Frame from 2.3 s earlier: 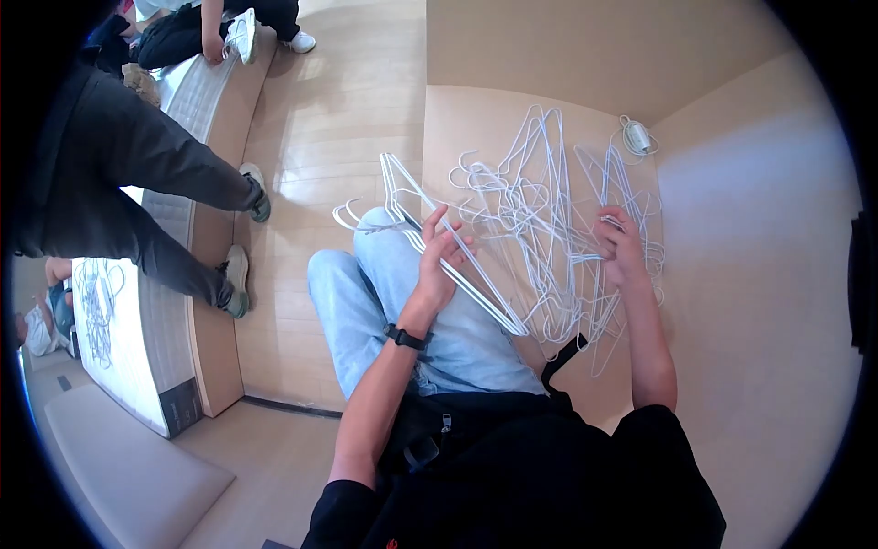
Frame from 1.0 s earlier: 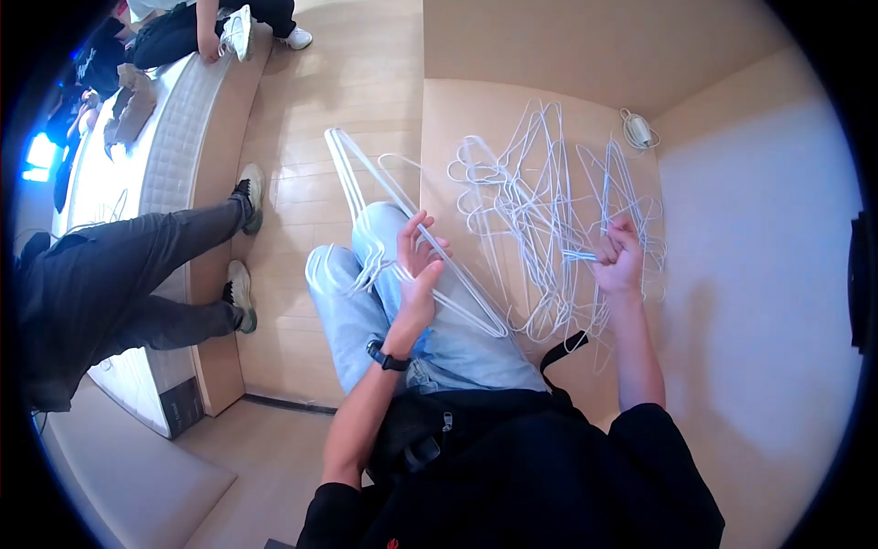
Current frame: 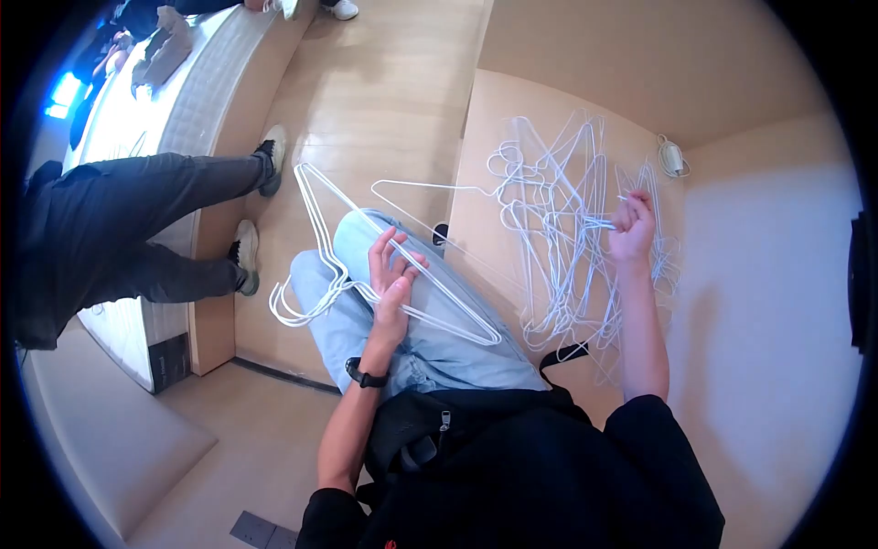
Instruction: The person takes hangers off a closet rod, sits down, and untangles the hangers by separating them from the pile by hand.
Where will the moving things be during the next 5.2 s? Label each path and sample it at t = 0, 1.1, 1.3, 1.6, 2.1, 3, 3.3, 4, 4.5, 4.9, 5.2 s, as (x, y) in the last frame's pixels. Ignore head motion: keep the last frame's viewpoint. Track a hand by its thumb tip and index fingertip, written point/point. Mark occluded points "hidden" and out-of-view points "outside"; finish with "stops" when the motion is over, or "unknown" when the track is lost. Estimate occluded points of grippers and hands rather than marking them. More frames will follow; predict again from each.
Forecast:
neat stack of white hangers: (377, 268) (382, 261) (384, 260) (387, 258) (386, 259) (387, 257) (388, 257) (390, 255) stops
white wire hanger: (480, 226) (473, 223) (572, 173) (584, 182) (575, 201) (481, 211) (484, 213) (509, 191) (395, 227) (397, 228) hidden
tangled bunch of white hangers: (569, 231) (599, 232) stops
right hand: (630, 198)/(635, 192) (519, 248)/(518, 245) (565, 225)/(556, 221) (601, 225)/(581, 219) (586, 218)/(574, 215) (497, 254)/(522, 205) (482, 279)/(522, 215) (510, 255)/(528, 201) (438, 307)/(449, 242) (449, 311)/(444, 250) (459, 320)/(445, 257)

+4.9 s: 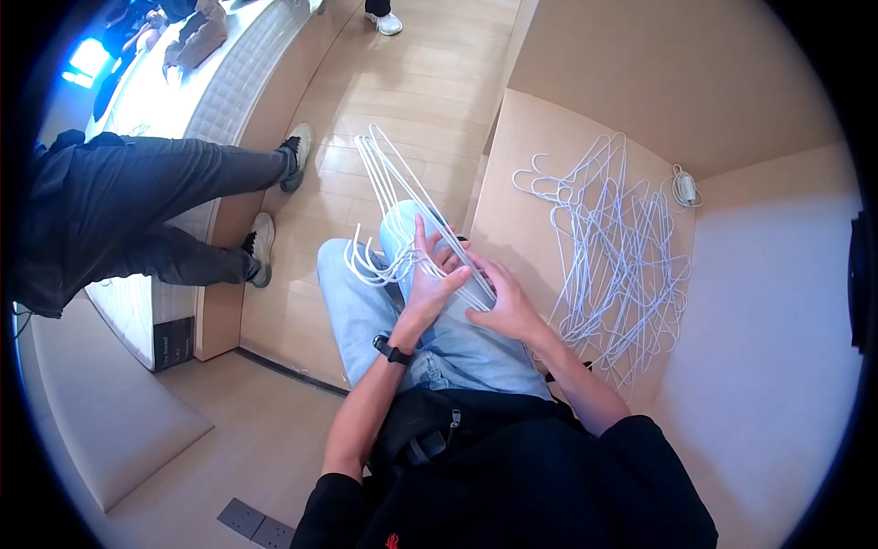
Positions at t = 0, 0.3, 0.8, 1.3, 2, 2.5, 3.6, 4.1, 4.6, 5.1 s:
neat stack of white hangers: (425, 240) (424, 245) (436, 247) (487, 223) (471, 243) (471, 241) (465, 244) stops
white wire hanger: hidden hidden hidden hidden (587, 222) (579, 236) (552, 229) (549, 233) (567, 239) (535, 237)
left hand: (467, 267)/(418, 216) (461, 266)/(409, 213) (446, 242)/(447, 245) (473, 214)/(486, 224) (453, 225)/(451, 241) (457, 229)/(450, 240) (453, 232)/(446, 240) stops
right hand: (473, 310)/(474, 251) (483, 318)/(475, 257) (492, 345)/(481, 287) (492, 326)/(508, 278) (577, 296)/(579, 288) (564, 263)/(564, 256) (540, 261)/(545, 257) (531, 266)/(536, 267) (556, 271)/(558, 269) (520, 274)/(519, 274)

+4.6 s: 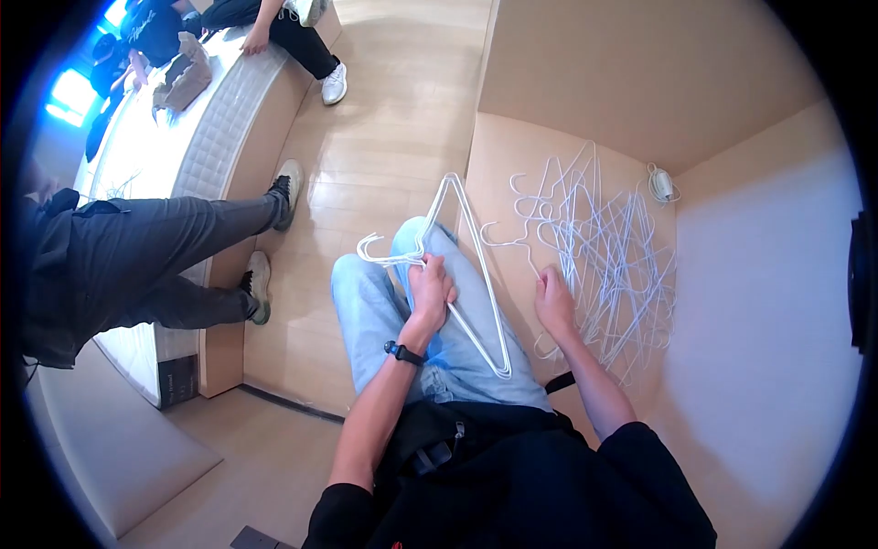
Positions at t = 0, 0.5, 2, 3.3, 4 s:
white wire hanger: (551, 250) (520, 251) (455, 254) hidden hidden
tangled bunch of white hangers: (604, 257) (604, 257) (604, 257) (597, 263) (582, 261)
right hand: (543, 281)/(546, 279) (509, 286)/(508, 286) (459, 301)/(456, 287) (508, 251)/(508, 247) (633, 234)/(626, 232)

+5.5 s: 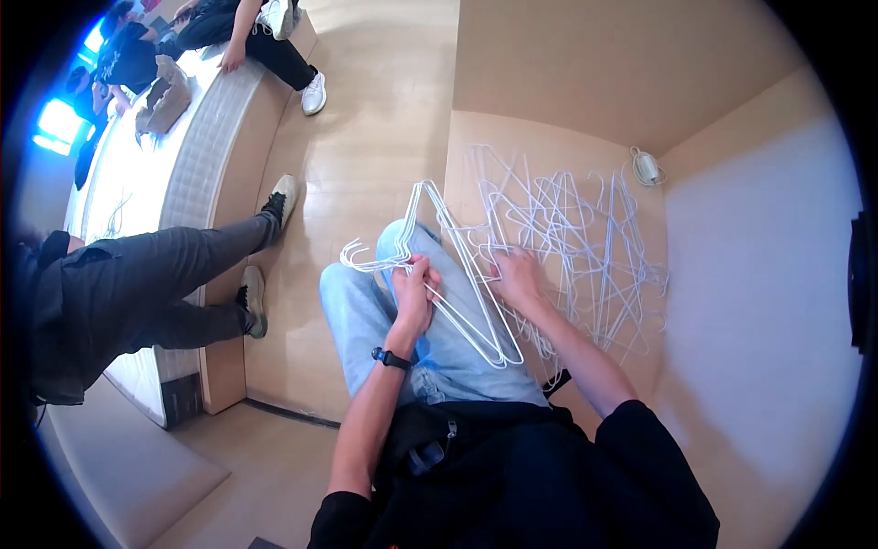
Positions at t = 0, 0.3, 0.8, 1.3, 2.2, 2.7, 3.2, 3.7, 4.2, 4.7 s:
tangled bunch of white hangers: (549, 254) (568, 246) (599, 245) (653, 241) (635, 261) (617, 278) (601, 281) (594, 262) stops
white wire hanger: hidden hidden hidden hidden hidden hidden (552, 200) (552, 200) (553, 207) (606, 189)
right hand: (497, 274)/(500, 266) (526, 262)/(530, 258) (583, 225)/(592, 225) (706, 221)/(716, 221) (701, 284)/(700, 277) (662, 304)/(656, 304) (641, 352)/(626, 358) (584, 319)/(584, 316) (548, 225)/(539, 181) (600, 191)/(596, 155)

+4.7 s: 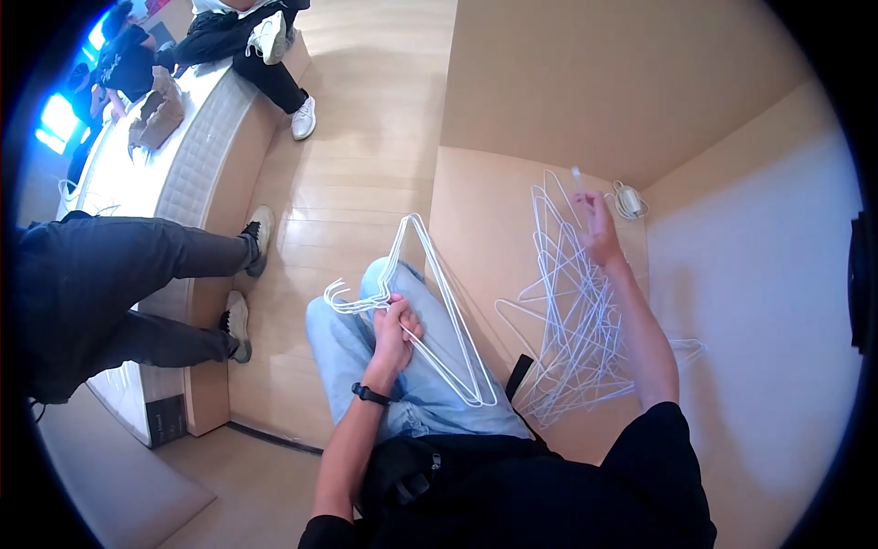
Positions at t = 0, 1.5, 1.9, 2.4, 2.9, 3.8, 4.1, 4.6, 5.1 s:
neat stack of white hangers: (421, 306) (421, 307) (420, 307) (419, 308) (418, 306) (407, 320) (396, 335) stops
white wire hanger: (587, 226) (605, 245) (482, 309) (436, 315) (427, 308) hidden hidden hidden hidden
left hand: (404, 299)/(402, 297) (404, 300)/(400, 296) (396, 292)/(402, 304) (376, 294)/(400, 300) (398, 299)/(402, 294) (418, 321)/(410, 322) (398, 311)/(381, 282) (415, 327)/(431, 310) (426, 344)/(438, 306)
right hand: (582, 230)/(579, 194) (668, 248)/(688, 212) (495, 257)/(468, 231) (444, 277)/(439, 260) (426, 282)/(432, 270) (436, 365)/(443, 382) (430, 377)/(434, 392) (429, 399)/(416, 406) (432, 397)/(414, 403)

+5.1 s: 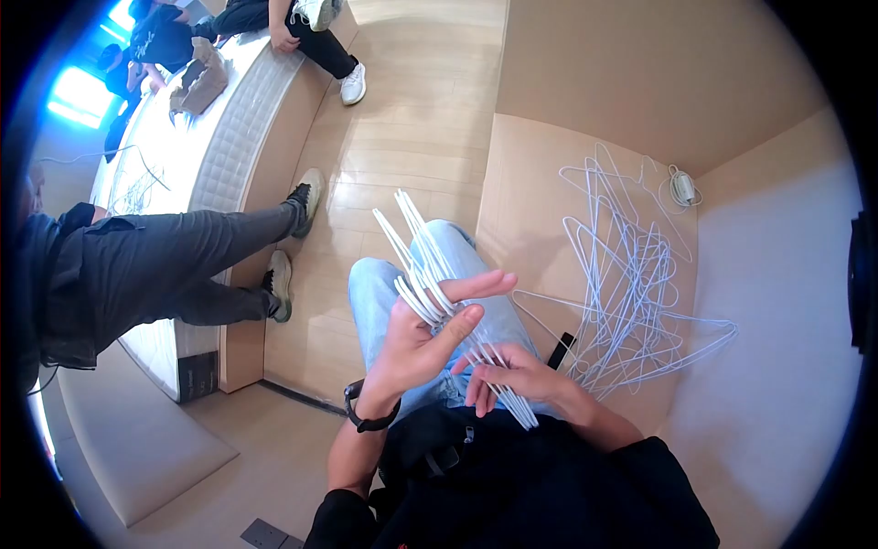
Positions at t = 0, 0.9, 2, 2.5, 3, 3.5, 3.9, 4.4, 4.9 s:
neat stack of white hangers: (447, 302) (473, 279) (498, 264) stops
white wire hanger: hidden (628, 197) (621, 204) (601, 201) (542, 209) (507, 260) (505, 262) (501, 256) (517, 237)
left hand: (479, 309)/(494, 270) (475, 280)/(482, 284) (476, 252)/(477, 267) (476, 254)/(474, 266) (473, 243)/(473, 267) (455, 237)/(470, 266) (451, 240)/(466, 268) (453, 242)/(469, 268) (465, 246)/(475, 267)
right hand: (475, 367)/(455, 372) (465, 322)/(461, 319) (554, 188)/(560, 192) (552, 219)/(559, 234) (531, 294)/(537, 300) (476, 386)/(485, 388) (477, 381)/(486, 384) (479, 359)/(487, 361) (502, 333)/(508, 342)

